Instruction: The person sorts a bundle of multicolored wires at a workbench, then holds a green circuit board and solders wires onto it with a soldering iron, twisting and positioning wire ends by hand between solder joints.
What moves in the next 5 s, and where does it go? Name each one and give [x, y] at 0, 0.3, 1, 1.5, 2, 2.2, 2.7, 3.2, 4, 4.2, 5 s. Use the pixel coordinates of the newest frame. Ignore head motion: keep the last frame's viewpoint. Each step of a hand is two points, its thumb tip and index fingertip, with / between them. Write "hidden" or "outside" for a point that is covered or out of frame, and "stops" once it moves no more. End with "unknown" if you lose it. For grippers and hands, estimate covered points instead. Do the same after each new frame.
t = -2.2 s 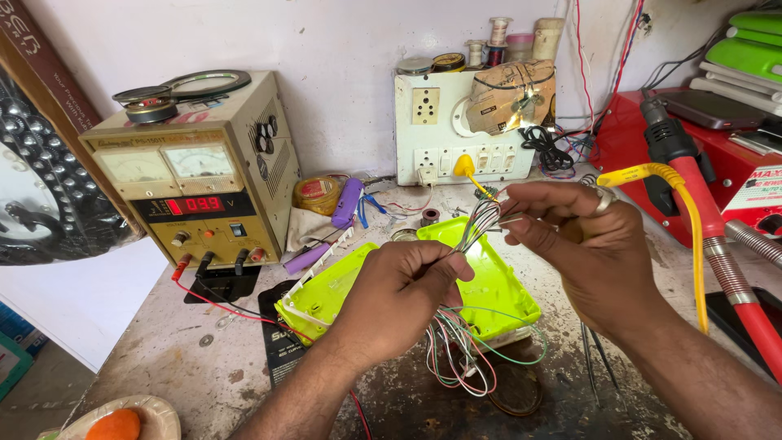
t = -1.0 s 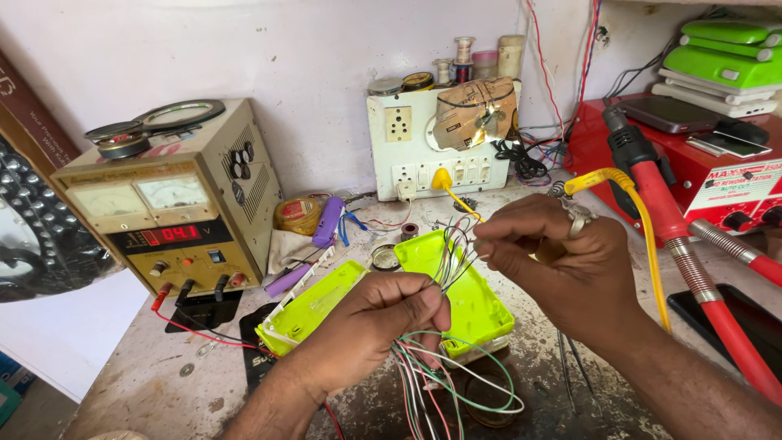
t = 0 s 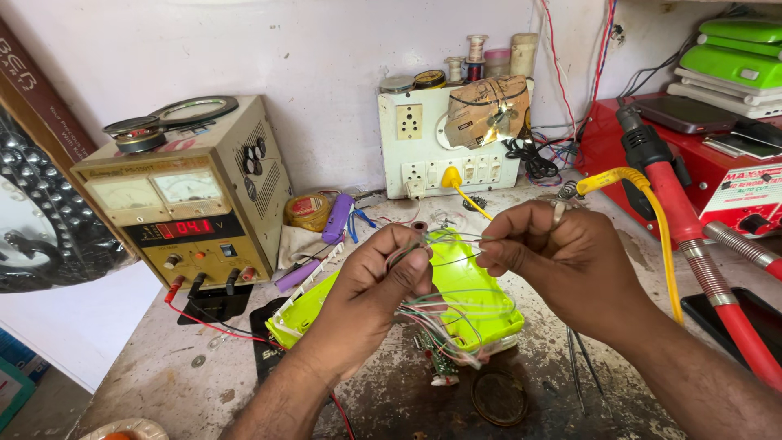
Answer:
bundle of multicolored wires: [434, 308] [470, 333] [422, 332] [414, 345] [422, 355] [423, 361] [419, 375] [417, 364] [372, 312] [367, 313] [308, 287]
deep lime-green plastic case: [474, 297] [474, 297] [474, 297] [474, 297] [474, 297] [474, 297] [474, 297] [474, 297] [474, 297] [474, 297] [421, 301]
small green circuit board: [442, 362] [442, 362] [442, 362] [442, 362] hidden hidden hidden hidden hidden hidden [365, 322]
left hand: [422, 255]/[435, 252] [460, 305]/[470, 264] [411, 292]/[454, 257] [442, 266]/[452, 267] [453, 279]/[464, 278] [455, 282]/[464, 289] [460, 282]/[461, 293] [433, 268]/[443, 281] [325, 209]/[345, 220] [323, 208]/[334, 216] [276, 178]/[289, 192]
right hand: [492, 253]/[487, 247] [506, 232]/[499, 226] [538, 203]/[534, 193] [533, 206]/[533, 196] [532, 215]/[536, 180] [526, 224]/[532, 178] [550, 221]/[541, 203] [602, 216]/[585, 190] [397, 393]/[403, 296] [408, 375]/[402, 296] [426, 324]/[440, 295]

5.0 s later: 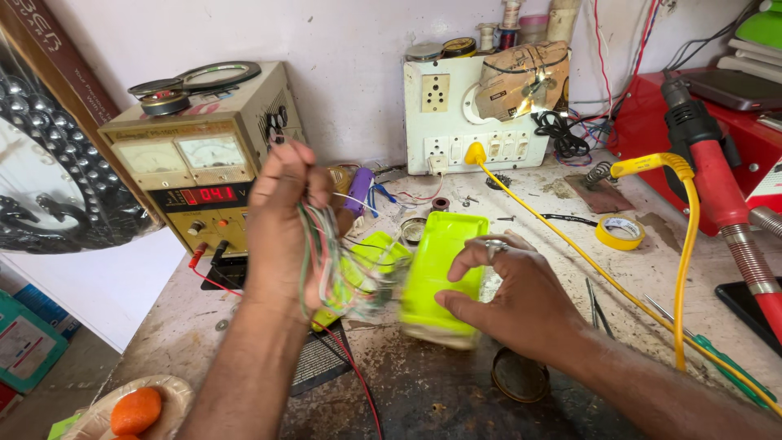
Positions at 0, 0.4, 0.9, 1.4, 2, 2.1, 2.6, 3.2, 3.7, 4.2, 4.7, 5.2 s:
bundle of multicolored wires: [328, 259] [368, 270] [308, 231] [351, 342] [387, 371] [387, 370] [400, 382] [403, 378] [403, 354] [410, 350] [405, 364] [419, 391]
deep lime-green plastic case: [442, 276] [425, 269] [446, 258] [525, 214] [515, 215] stops
small green circuit board: [381, 297] [385, 298] [390, 299] [474, 247] stops
left hand: [297, 148]/[310, 162] [337, 166]/[356, 178] [279, 149]/[286, 148] [428, 273]/[419, 282] [438, 326]/[440, 320] [446, 319]/[437, 317] [453, 321]/[444, 316] [440, 316]/[452, 311] [451, 290]/[438, 295] [474, 284]/[466, 281] [455, 305]/[442, 308] [444, 311]/[442, 292]
right hand: [442, 301]/[457, 274] [416, 353]/[416, 252] [479, 317]/[478, 273] [557, 266]/[565, 244] [430, 215]/[415, 214] [429, 216]/[414, 215] [428, 218]/[426, 214] [444, 224]/[413, 219] [431, 169]/[428, 165] [486, 303]/[495, 297] [513, 311]/[522, 301] [515, 278]/[509, 258]

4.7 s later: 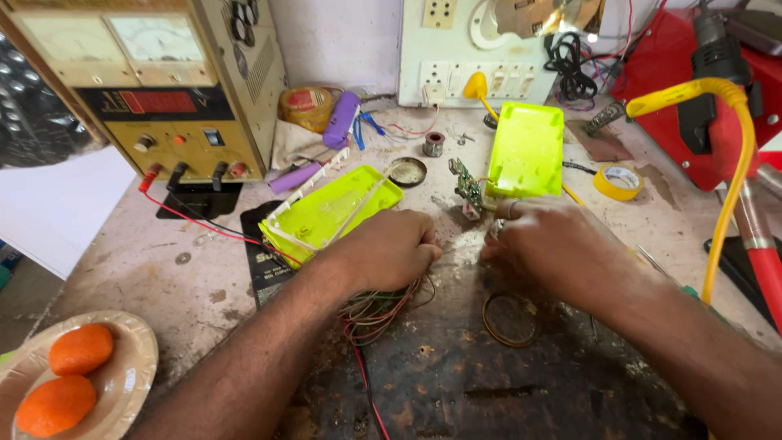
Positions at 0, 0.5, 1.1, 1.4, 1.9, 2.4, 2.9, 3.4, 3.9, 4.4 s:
bundle of multicolored wires: [381, 308] [395, 334] [395, 325] [394, 333] [411, 333] [411, 336] [418, 339] [418, 337] [422, 341] [425, 343]
left hand: [436, 252]/[422, 254] [425, 258]/[424, 239] [426, 265]/[421, 235] [431, 263]/[426, 246] [437, 251]/[431, 244] [436, 252]/[432, 248] [438, 254]/[436, 253] [441, 253]/[434, 250] [443, 262]/[437, 256] [453, 257]/[441, 256]
right hand: [494, 261]/[503, 251] [502, 227]/[497, 207] [464, 244]/[460, 225] [462, 246]/[458, 228] [462, 249]/[461, 235] [470, 253]/[471, 242] [465, 253]/[469, 245] [471, 252]/[471, 236] [469, 250]/[475, 239] [470, 250]/[477, 245]

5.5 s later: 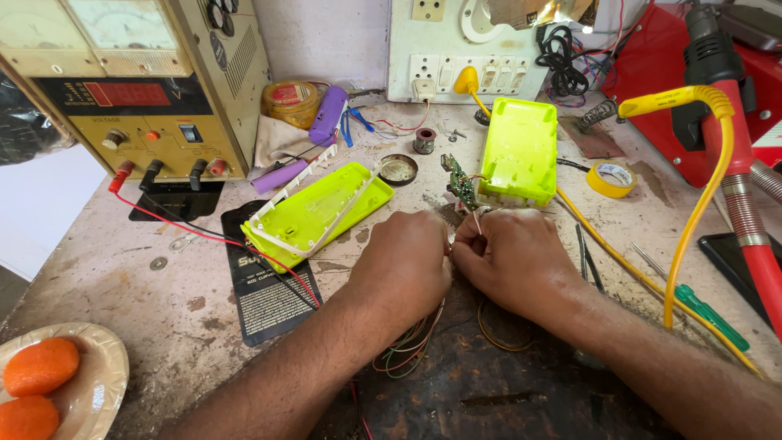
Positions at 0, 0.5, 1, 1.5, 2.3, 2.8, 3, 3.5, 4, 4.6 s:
bundle of multicolored wires: [409, 337] [407, 336] [403, 331] [396, 329] [392, 325] [382, 322] [381, 321] [384, 317] [384, 313] [387, 311]
left hand: [435, 257]/[434, 254] [436, 259]/[431, 251] [427, 254]/[426, 249] [424, 252]/[420, 249] [419, 250]/[418, 248] stops
right hand: [457, 243]/[466, 243] [455, 241]/[463, 241] [448, 244]/[457, 242] [443, 242]/[453, 239] [440, 240]/[447, 235] [441, 242]/[448, 241] [440, 242]/[447, 239] [442, 242]/[448, 240] stops

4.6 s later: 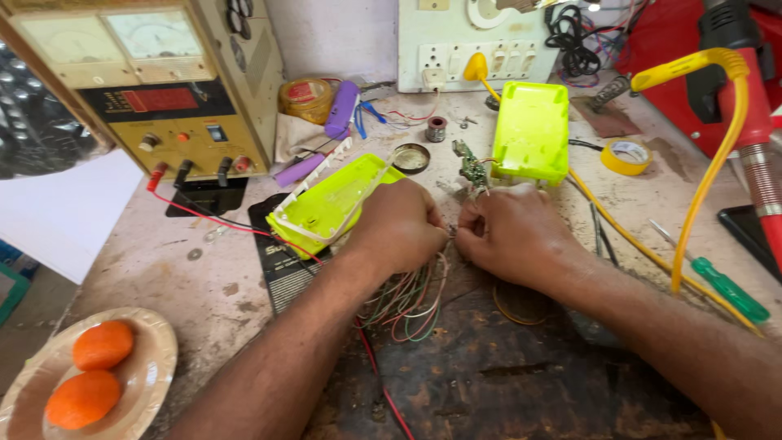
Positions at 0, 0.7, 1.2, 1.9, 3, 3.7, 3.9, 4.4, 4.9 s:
bundle of multicolored wires: [406, 297] [404, 300] [403, 296] [403, 305] [413, 313] [413, 313] [413, 310] [412, 306] [404, 301]
small metal razor blade: hidden hidden hidden [464, 223] [456, 227] [456, 229] [454, 228] [451, 225] [459, 205]
right hand: [462, 228]/[469, 229] [463, 230]/[470, 229] [459, 221]/[465, 220] [469, 232]/[475, 223] [471, 235]/[473, 224] [472, 233]/[466, 224] [467, 230]/[461, 224] [468, 232]/[468, 222] [478, 210]/[477, 202]

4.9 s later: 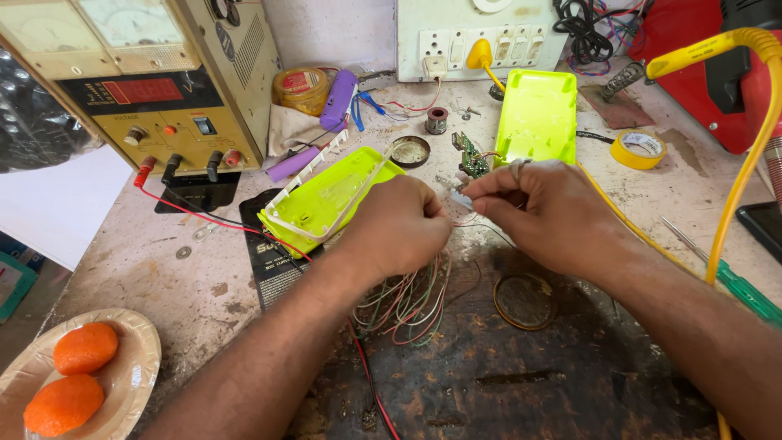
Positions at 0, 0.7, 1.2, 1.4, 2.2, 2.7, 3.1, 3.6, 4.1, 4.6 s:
bundle of multicolored wires: [403, 298] [409, 290] [416, 315] [412, 313] [439, 334] [422, 325] [411, 322] [408, 319] stops
small metal razor blade: [461, 200] hidden hidden hidden [476, 219] [470, 224] [458, 215] [455, 221] stops
left hand: [439, 223]/[435, 228] [458, 220]/[454, 228] [460, 246]/[449, 247] [452, 243]/[443, 246] [447, 249]/[437, 237] [438, 233]/[425, 232] [429, 231]/[425, 253] [425, 233]/[425, 246] [425, 238]/[421, 253] [428, 236]/[417, 257]
right hand: [480, 206]/[479, 197] [488, 238]/[489, 217] [502, 240]/[508, 224] [503, 238]/[504, 225] [481, 224]/[487, 223] [485, 229]/[495, 225] [476, 220]/[476, 211] [471, 225]/[464, 208] [466, 226]/[465, 213] [470, 232]/[471, 222]

